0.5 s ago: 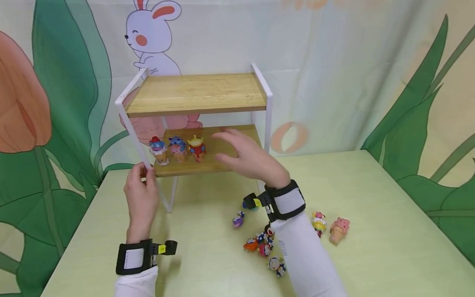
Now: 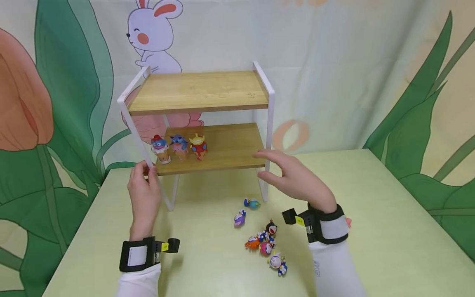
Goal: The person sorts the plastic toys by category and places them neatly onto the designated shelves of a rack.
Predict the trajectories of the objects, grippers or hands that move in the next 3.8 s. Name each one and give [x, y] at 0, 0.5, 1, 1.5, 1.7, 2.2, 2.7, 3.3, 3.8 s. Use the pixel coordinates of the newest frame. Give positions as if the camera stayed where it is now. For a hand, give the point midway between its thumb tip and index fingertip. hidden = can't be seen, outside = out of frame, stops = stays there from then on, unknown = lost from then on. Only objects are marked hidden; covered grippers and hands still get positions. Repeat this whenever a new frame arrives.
right hand: [249, 162] [278, 158] [296, 161] [304, 178] [304, 186] [302, 202] [298, 205] stops

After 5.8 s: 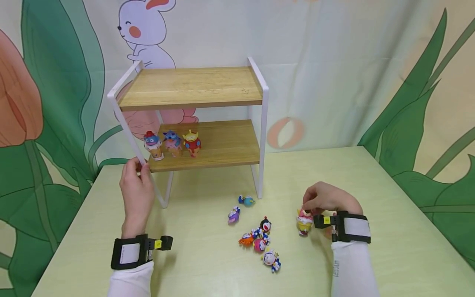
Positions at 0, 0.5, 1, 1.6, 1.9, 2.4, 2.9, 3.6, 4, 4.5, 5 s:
pink bear sundae figure: [304, 222] [304, 214] [304, 205] [298, 194] [296, 192] [292, 192] [291, 191] [281, 187] [271, 185] [251, 173] [232, 158]
right hand: [290, 201] [291, 198] [292, 192] [288, 185] [285, 184] [282, 182] [281, 181] [272, 180] [263, 179] [245, 168] [227, 155]

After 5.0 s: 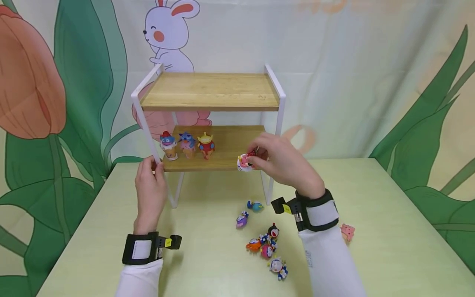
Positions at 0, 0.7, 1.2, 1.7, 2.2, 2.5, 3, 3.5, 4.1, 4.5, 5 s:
pink bear sundae figure: [246, 162] [228, 150] [226, 148] stops
right hand: [241, 158] [223, 144] [221, 141] [219, 139] [219, 138] [219, 138] [219, 138] [219, 138] [215, 132] [216, 132] [224, 137]

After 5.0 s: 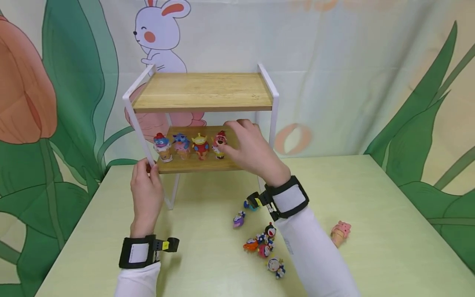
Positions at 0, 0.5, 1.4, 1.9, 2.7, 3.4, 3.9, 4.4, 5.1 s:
right hand: [218, 137] [233, 151] [303, 163] [323, 174] [330, 204] [324, 213] [321, 216] [320, 218] [319, 209]

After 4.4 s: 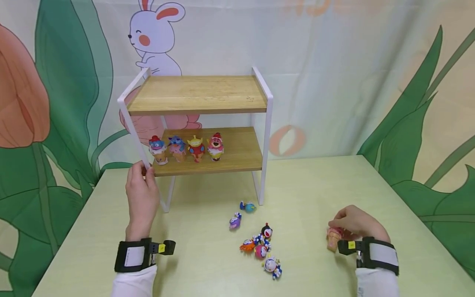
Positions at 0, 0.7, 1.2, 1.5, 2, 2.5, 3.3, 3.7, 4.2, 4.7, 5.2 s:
pink pig ice-cream cone figure: [335, 237] [334, 228] [328, 212] [321, 204] [312, 192] [289, 174] [239, 146] [235, 144] [233, 144] stops
right hand: [315, 218] [314, 209] [310, 197] [306, 191] [298, 181] [277, 166] [229, 143] [226, 139] stops

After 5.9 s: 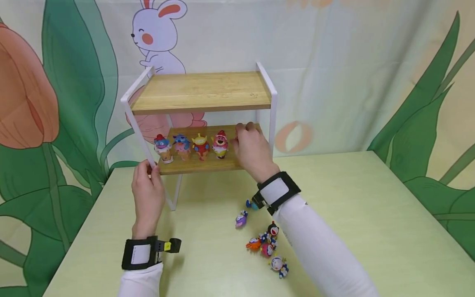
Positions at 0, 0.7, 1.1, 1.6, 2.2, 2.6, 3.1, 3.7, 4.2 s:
right hand: [230, 140] [233, 132] [240, 136] [250, 151] [266, 177] [267, 198] [262, 213] stops

